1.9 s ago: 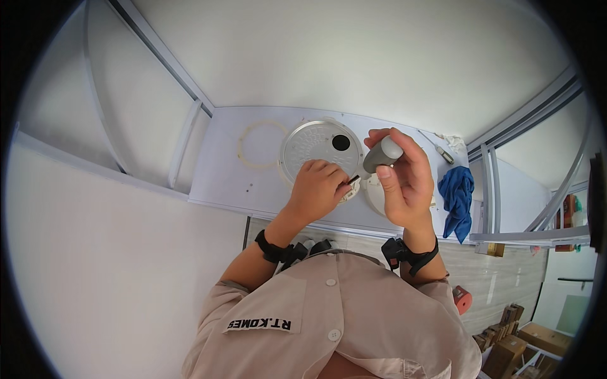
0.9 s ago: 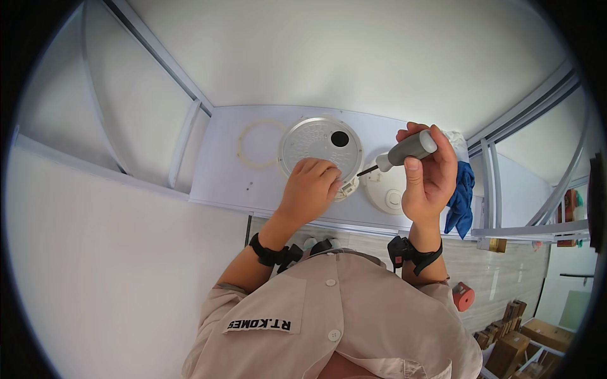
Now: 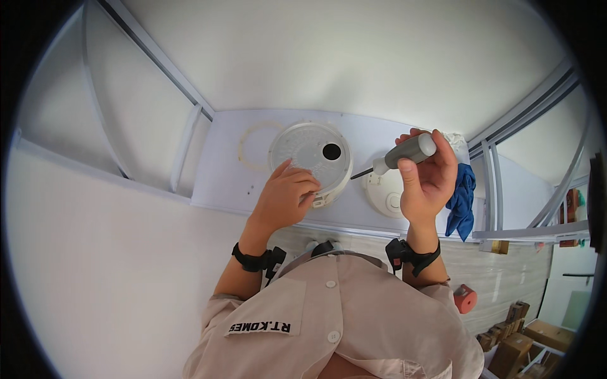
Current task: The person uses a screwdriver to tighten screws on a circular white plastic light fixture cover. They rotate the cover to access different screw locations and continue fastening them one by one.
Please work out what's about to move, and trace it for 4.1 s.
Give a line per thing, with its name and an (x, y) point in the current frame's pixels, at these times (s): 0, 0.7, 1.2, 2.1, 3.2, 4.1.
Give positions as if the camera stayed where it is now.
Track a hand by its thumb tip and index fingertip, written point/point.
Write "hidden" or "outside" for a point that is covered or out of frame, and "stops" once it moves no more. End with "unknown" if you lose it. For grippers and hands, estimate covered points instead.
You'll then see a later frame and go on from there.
gray-handled screwdriver: (398, 156) (387, 154) (383, 155) (373, 145) (363, 151) (375, 154)
white rice cooker body: (322, 198) (283, 191) stops
left hand: (314, 195)/(317, 189) (343, 176)/(342, 172) stops
right hand: (397, 162)/(430, 129) (377, 160)/(405, 128) (365, 164)/(397, 133) (358, 154)/(375, 117) (361, 162)/(364, 130) (374, 156)/(384, 131)

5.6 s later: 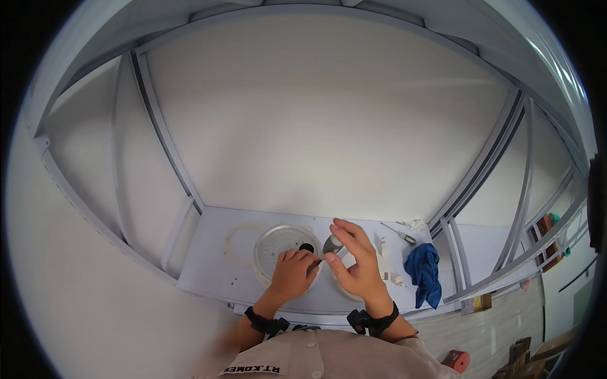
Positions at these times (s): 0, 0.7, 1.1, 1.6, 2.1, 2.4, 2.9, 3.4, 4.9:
right hand: (329, 252)/(332, 227) (332, 255)/(335, 232) (334, 255)/(330, 237) (324, 260)/(327, 232) (335, 252)/(337, 223) (330, 249)/(335, 219) (333, 244)/(337, 214) (330, 248)/(339, 218) (330, 247)/(349, 209)

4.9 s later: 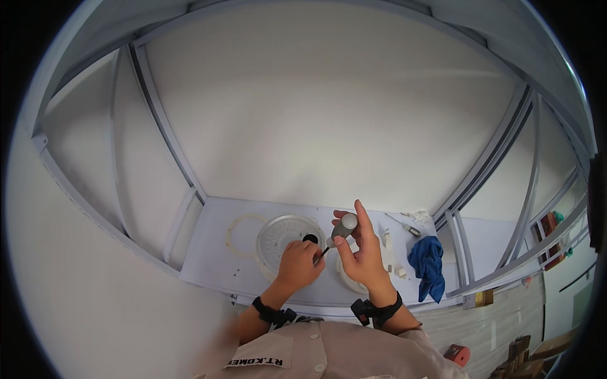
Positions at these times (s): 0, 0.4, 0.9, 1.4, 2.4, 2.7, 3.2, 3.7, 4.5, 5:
gray-handled screwdriver: (341, 230) (359, 228) (346, 239) (332, 246) (322, 242) (313, 248) (320, 248) (324, 248) (333, 244) (330, 244)
round metal cover plate with a hole: (290, 244) (290, 245) (291, 245) (291, 244) (277, 243) (268, 252) (248, 259) (253, 261) (290, 244) (291, 244)
left hand: (321, 258)/(318, 256) (317, 254)/(314, 255) (296, 259)/(296, 258) (277, 249)/(274, 242) (246, 245)/(239, 238) (235, 255)/(230, 248) (215, 263)/(210, 257) (219, 264)/(214, 257) (256, 243)/(254, 237) (258, 246)/(254, 239)
right hand: (334, 239)/(353, 200) (357, 231)/(382, 199) (333, 243)/(340, 223) (319, 247)/(328, 239) (311, 245)/(315, 239) (302, 255)/(303, 246) (310, 253)/(309, 242) (309, 250)/(312, 243) (319, 246)/(324, 233) (321, 246)/(323, 234)

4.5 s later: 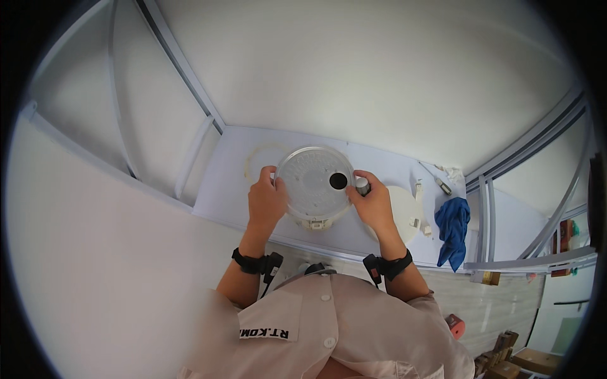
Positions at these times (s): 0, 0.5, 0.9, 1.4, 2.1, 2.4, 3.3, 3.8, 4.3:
gray-handled screwdriver: (362, 187) (359, 187) (359, 185) (358, 185) (358, 186) (355, 187) (353, 187) (356, 188) (376, 188)
left hand: (277, 178)/(275, 170) (278, 181)/(275, 172) (279, 182)/(276, 173) (282, 182)/(277, 174) (283, 178)/(280, 170) (282, 178)/(279, 169) (302, 191)/(301, 184) (314, 201)/(317, 197) (317, 198)/(318, 198)
right hand: (348, 187)/(354, 173) (349, 188)/(353, 174) (349, 185)/(354, 172) (350, 186)/(353, 171) (350, 189)/(354, 172) (348, 189)/(353, 169) (347, 189)/(353, 167) (346, 189)/(353, 168) (359, 185)/(367, 173)

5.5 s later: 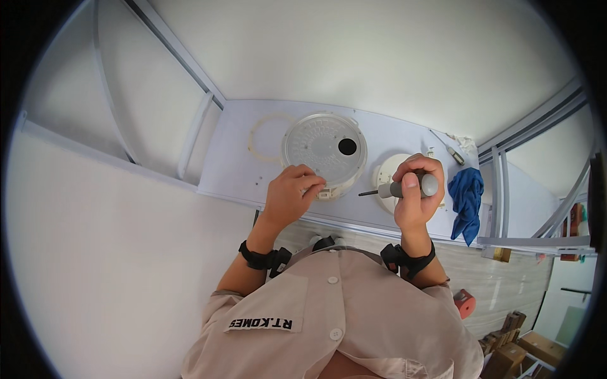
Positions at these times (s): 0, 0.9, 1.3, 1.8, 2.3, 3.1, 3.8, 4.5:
gray-handled screwdriver: (399, 189) (374, 179) (364, 173) (340, 165) (340, 163) (345, 164) (332, 167) (342, 171)
right hand: (403, 174)/(408, 165) (378, 172)/(382, 154) (349, 166)/(363, 144) (337, 173)/(332, 128) (333, 176)/(333, 132) (343, 175)/(340, 133) (335, 172)/(328, 143) (341, 175)/(339, 143)

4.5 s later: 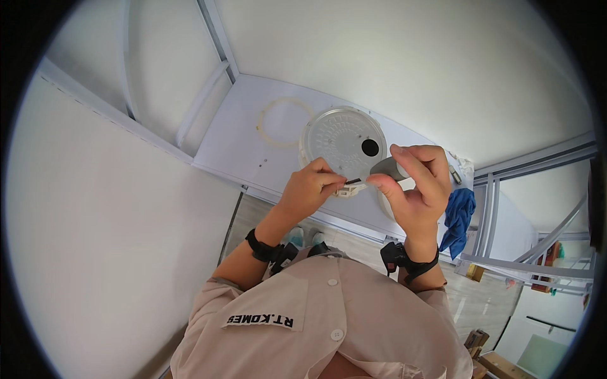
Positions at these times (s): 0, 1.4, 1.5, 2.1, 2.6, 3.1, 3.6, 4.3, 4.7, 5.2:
gray-handled screwdriver: (384, 171) (382, 174) (385, 172) (385, 166) (384, 165) (391, 160) (394, 160) (419, 153) (421, 159) (419, 160)
left hand: (340, 185)/(343, 181) (336, 194)/(338, 174) (337, 194)/(338, 174) (339, 194)/(341, 174) (342, 195)/(342, 175) (343, 195)/(344, 174) (347, 195)/(347, 175) (352, 171)/(349, 165) (352, 164)/(350, 162) (336, 179)/(333, 175)
right hand: (379, 174)/(390, 143) (361, 179)/(393, 149) (362, 177)/(395, 144) (372, 171)/(388, 139) (370, 174)/(388, 140) (374, 167)/(403, 140) (375, 170)/(408, 144) (410, 156)/(438, 127) (408, 164)/(437, 138) (400, 173)/(440, 142)

